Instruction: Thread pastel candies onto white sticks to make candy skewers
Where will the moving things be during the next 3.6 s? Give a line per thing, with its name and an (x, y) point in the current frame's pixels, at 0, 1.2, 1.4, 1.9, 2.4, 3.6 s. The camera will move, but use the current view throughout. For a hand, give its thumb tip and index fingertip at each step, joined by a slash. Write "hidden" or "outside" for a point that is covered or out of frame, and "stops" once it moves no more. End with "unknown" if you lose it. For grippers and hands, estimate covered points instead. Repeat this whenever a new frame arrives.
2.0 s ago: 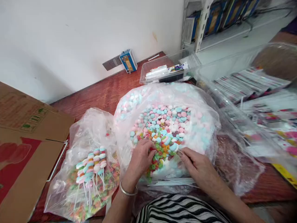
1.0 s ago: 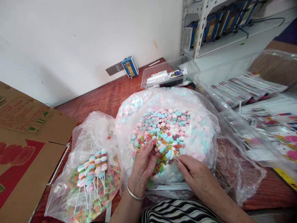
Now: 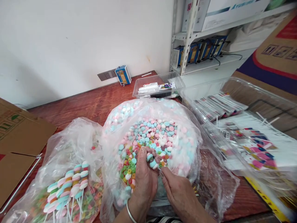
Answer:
white stick threaded with pastel candies: (152, 162) (177, 146) (187, 138) (174, 141) (161, 163) (153, 161)
white and pink marshmallow: hidden hidden (160, 134) (165, 156) (147, 149) (145, 149)
left hand: (145, 148)/(151, 153) (157, 129)/(161, 127) (162, 136)/(162, 133) (168, 162)/(165, 154) (149, 150)/(148, 147) (143, 144)/(145, 147)
right hand: (164, 174)/(159, 177) (182, 162)/(181, 168) (187, 155)/(183, 160) (169, 157)/(170, 158) (172, 178)/(171, 187) (163, 178)/(159, 182)

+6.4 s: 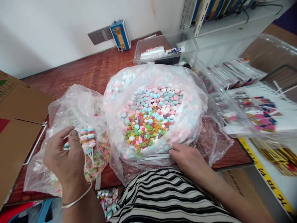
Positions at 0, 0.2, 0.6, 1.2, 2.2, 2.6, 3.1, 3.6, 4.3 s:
white skewer stick: hidden hidden hidden (168, 138) (193, 121) (192, 119) (190, 119) (176, 119) (173, 123)
blue and white marshmallow: hidden hidden hidden hidden hidden hidden hidden (167, 103) (166, 112)
left hand: (78, 133)/(78, 127) (116, 133)/(117, 131) (137, 132)/(139, 133) (157, 138)/(162, 135) (161, 104)/(161, 102) (160, 97)/(160, 97) (160, 104)/(162, 102) (168, 102)/(166, 101) (169, 114)/(166, 110)
right hand: (174, 154)/(175, 160) (172, 154)/(175, 159) (172, 152)/(173, 158) (177, 140)/(174, 146) (199, 124)/(189, 125) (195, 124)/(185, 127) (191, 125)/(181, 128) (181, 126)/(171, 123) (174, 127)/(169, 131)

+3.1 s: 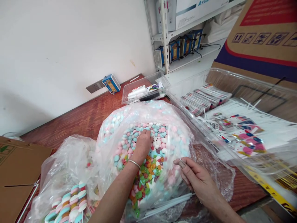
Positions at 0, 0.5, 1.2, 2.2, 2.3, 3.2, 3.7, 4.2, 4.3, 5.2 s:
white skewer stick: (178, 155) (163, 158) (162, 165) (151, 172) (148, 172) (148, 172) (142, 169) (148, 167) (148, 167) (148, 165)
blue and white marshmallow: hidden (152, 143) (153, 153) (153, 172) (151, 174) (152, 173) (144, 169) (149, 168) (149, 167) (148, 165)
left hand: (151, 138)/(153, 135) (151, 143)/(151, 139) (155, 155)/(153, 150) (128, 173)/(133, 165) (129, 169)/(133, 162) (131, 161)/(136, 159) (132, 167)/(132, 165) (128, 164)/(132, 159) (131, 162)/(136, 159) (133, 162)/(137, 161)
right hand: (179, 163)/(174, 166) (169, 167)/(161, 163) (162, 170)/(160, 175) (161, 177)/(159, 179) (158, 177)/(158, 181) (158, 175)/(160, 181) (153, 175)/(151, 177) (157, 173)/(155, 174) (157, 172)/(156, 174) (157, 170)/(157, 173)

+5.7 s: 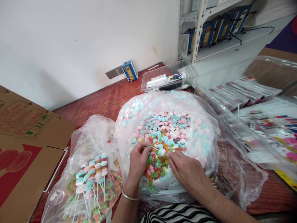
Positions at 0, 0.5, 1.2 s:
orange gummy ring: (151, 146) (156, 151) hidden

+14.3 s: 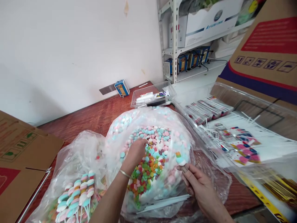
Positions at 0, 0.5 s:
blue and white marshmallow: (181, 162) (176, 158)
right hand: (183, 168)/(178, 172) (177, 162)/(175, 170)

